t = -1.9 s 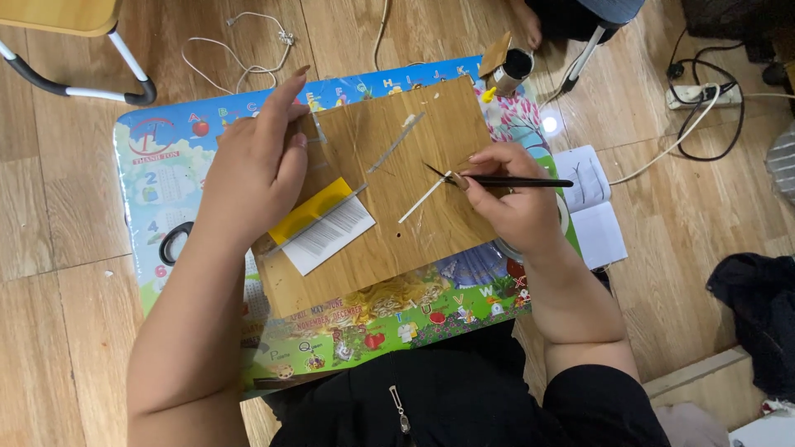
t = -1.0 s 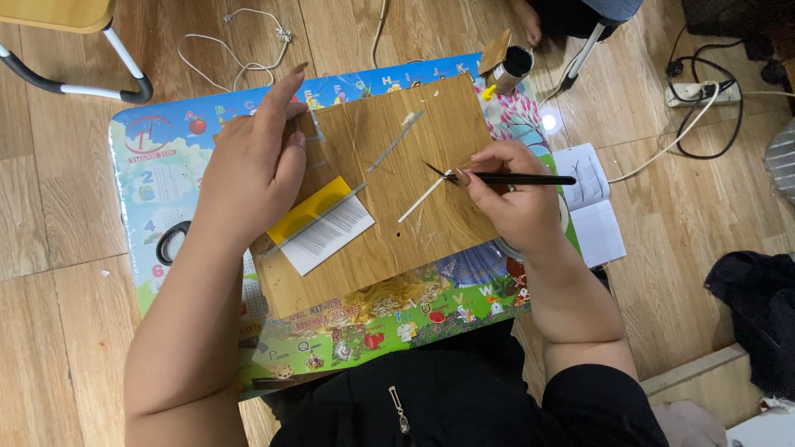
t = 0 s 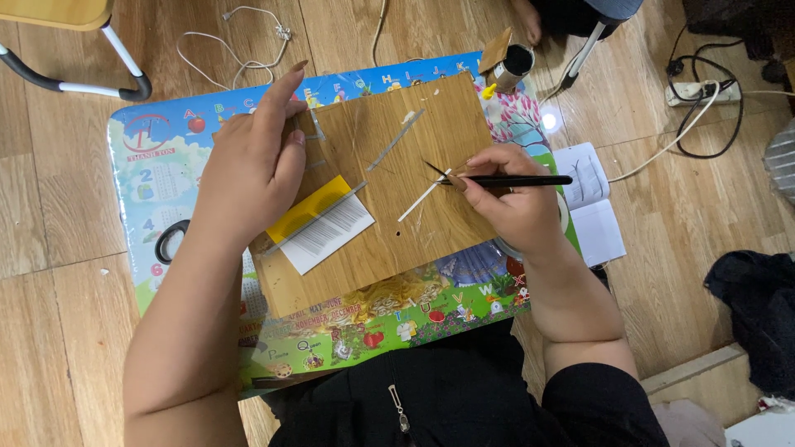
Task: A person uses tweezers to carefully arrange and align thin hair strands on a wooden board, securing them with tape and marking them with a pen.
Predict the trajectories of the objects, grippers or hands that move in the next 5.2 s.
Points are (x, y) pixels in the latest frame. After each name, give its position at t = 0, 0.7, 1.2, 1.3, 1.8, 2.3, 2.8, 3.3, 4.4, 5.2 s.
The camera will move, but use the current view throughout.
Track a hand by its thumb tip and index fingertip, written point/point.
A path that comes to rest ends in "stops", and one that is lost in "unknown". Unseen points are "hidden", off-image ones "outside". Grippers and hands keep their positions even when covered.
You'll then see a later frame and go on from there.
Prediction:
black tweezers: (509, 180) (511, 185) (467, 229) (449, 238) (438, 242) (453, 242) (464, 172) (450, 165) (446, 177) (467, 233)
left hand: (291, 139)/(300, 77) (290, 139)/(299, 77) (290, 137)/(296, 77) (290, 137)/(297, 77) (291, 138)/(297, 76) (290, 139)/(297, 76) (292, 138)/(298, 76) (289, 136)/(299, 77) (289, 137)/(298, 75) (346, 220)/(352, 177)
right hand: (461, 179)/(471, 166) (463, 182)/(471, 171) (414, 237)/(421, 224) (400, 247)/(406, 236) (394, 252)/(399, 241) (409, 253)/(411, 241) (415, 169)/(423, 154) (408, 164)/(407, 146) (408, 174)/(413, 163) (415, 245)/(435, 227)

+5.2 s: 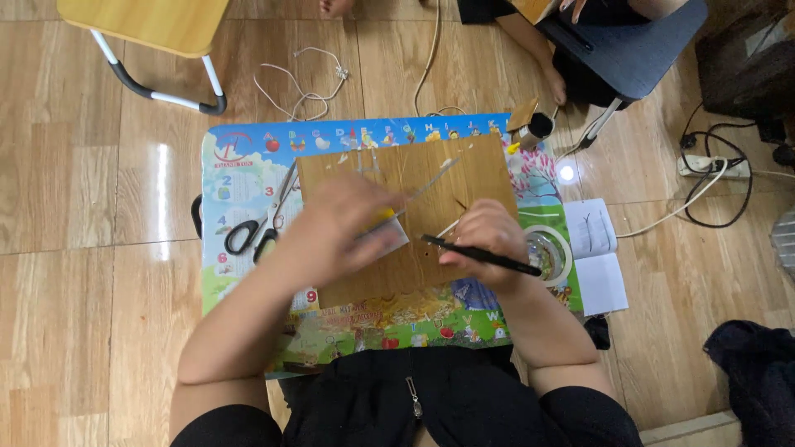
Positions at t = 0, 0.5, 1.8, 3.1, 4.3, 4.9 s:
black tweezers: (482, 255) (485, 253) (486, 203) (455, 214) stops
left hand: (391, 230)/(402, 199) (419, 244)/(415, 246) (329, 138)/(331, 171) (332, 136)/(351, 135) (368, 158)/(369, 131) (382, 181)/(381, 140)
right hand: (440, 258)/(457, 246) (444, 267)/(456, 252) (454, 204)/(482, 188) (422, 218)/(446, 198) stops

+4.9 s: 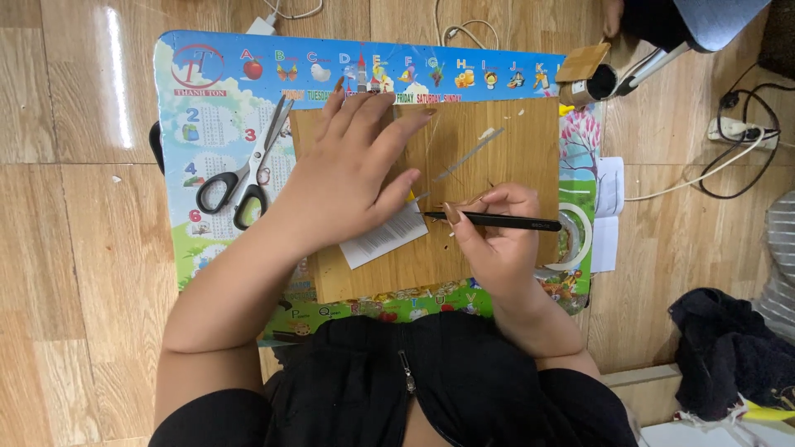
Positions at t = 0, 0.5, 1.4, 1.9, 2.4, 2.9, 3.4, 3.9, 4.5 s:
black tweezers: (494, 220) (495, 220) (495, 220) (484, 225) (533, 228) (519, 211) (504, 220) stops
left hand: (413, 171)/(419, 113) (403, 192)/(425, 124) (413, 198)/(425, 124) (399, 188)/(424, 122) (398, 184)/(424, 120) (399, 186)/(422, 120) (395, 165)/(415, 112) (392, 164)/(415, 110) (397, 174)/(415, 111)
right hand: (453, 216)/(487, 202) (452, 216)/(487, 203) (453, 217)/(488, 202) (448, 218)/(456, 213) (491, 210)/(513, 203) (480, 196)/(506, 184) (459, 214)/(491, 195) (455, 210)/(485, 197) (456, 211)/(484, 198)

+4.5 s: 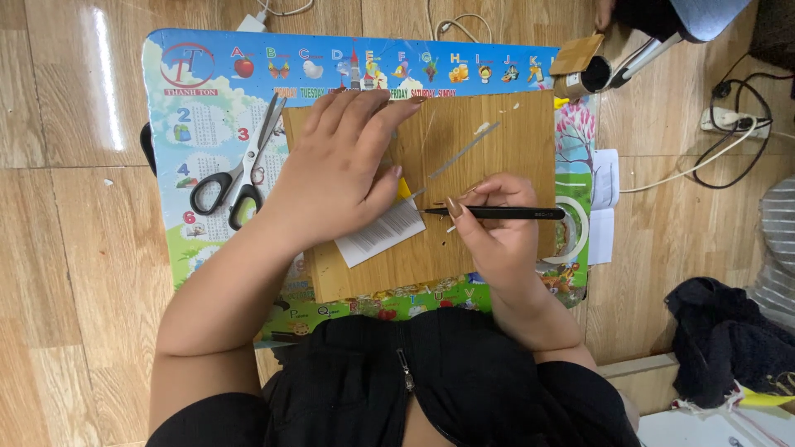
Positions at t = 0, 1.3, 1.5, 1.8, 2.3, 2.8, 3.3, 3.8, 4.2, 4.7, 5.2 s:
black tweezers: (496, 212) (489, 214) (485, 215) (484, 215) (484, 215) (501, 220) (623, 269) (774, 305) (666, 253) (659, 247) (679, 257)
white tape roll: (559, 231) (559, 231) (559, 231) (559, 231) (559, 231) (559, 231) (559, 231) (559, 231) (568, 223) (561, 221) (585, 205)
left hand: (393, 170)/(410, 106) (402, 188)/(421, 111) (396, 181)/(418, 112) (397, 181)/(418, 112) (398, 180)/(418, 113) (419, 193)/(420, 112) (405, 163)/(414, 110) (415, 163)/(427, 105) (415, 146)/(429, 84) (356, 383)/(376, 360) (373, 308)/(391, 286)
right hand: (454, 206)/(482, 193) (454, 211)/(467, 199) (447, 212)/(458, 202) (447, 211)/(457, 202) (450, 212)/(459, 202) (454, 212)/(481, 200) (576, 244)/(615, 246) (692, 253)/(719, 257) (609, 240)/(622, 229) (604, 236)/(610, 228) (620, 226)/(623, 226)

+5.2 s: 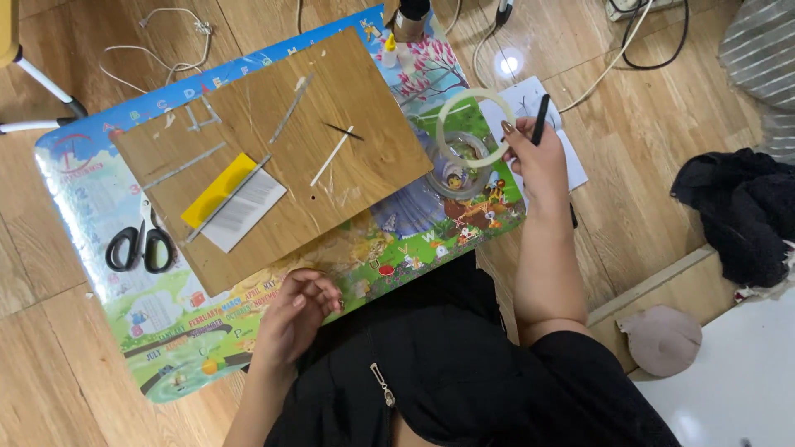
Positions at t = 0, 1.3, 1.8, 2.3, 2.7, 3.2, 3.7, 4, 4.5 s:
black tweezers: (540, 120) (497, 157) (463, 195) (451, 210) (410, 227) stops
white tape roll: (475, 128) (453, 155) stops
tape roll in clear plastic wrap: (458, 166) (466, 197) (434, 234) (366, 288) (362, 293) (359, 258) (354, 252) (352, 248) (357, 243)
left hand: (302, 299)/(316, 274) (303, 300)/(317, 277) (337, 304)/(342, 270) (335, 296)/(340, 284) (327, 293)/(341, 283) (317, 293)/(321, 277) (329, 294)/(322, 277) (329, 292)/(323, 276) (313, 307)/(314, 281)
right hand: (504, 127)/(512, 127) (486, 176)/(474, 119) (458, 214)/(453, 157) (440, 219)/(453, 180) (448, 251)/(434, 211) (385, 245)/(383, 259) (381, 247)/(376, 257) (372, 251)/(370, 256) (368, 252)/(374, 244)

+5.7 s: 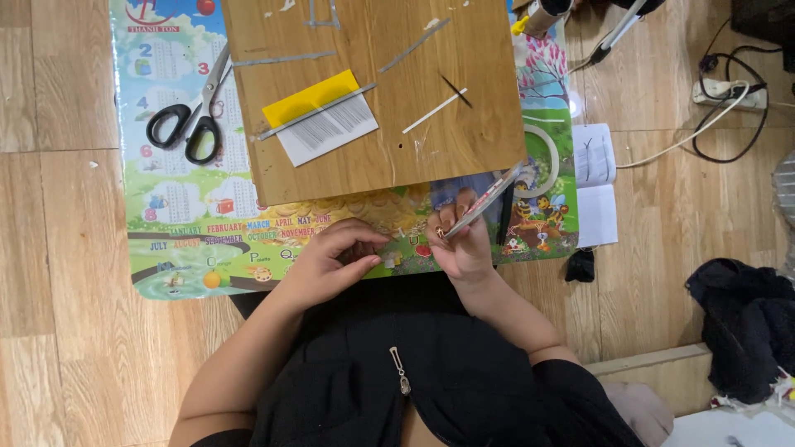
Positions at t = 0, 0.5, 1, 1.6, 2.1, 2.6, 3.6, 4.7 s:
tape roll in clear plastic wrap: (484, 201) (493, 198) (465, 199) (387, 237) (390, 246) (395, 243) (385, 241) (385, 259)
left hand: (380, 260)/(385, 241) (379, 259)/(384, 241) (377, 259)/(383, 237) (359, 251)/(359, 243) (359, 255)/(363, 248) (365, 261)/(357, 236) (353, 233)/(351, 210) (370, 236)/(371, 209)
right hand: (465, 227)/(464, 216) (480, 223)/(466, 217) (465, 216)/(452, 219) (397, 238)/(397, 240) (405, 236)/(398, 235) (431, 242)/(431, 232) (431, 236)/(423, 242) (418, 261)/(416, 250)

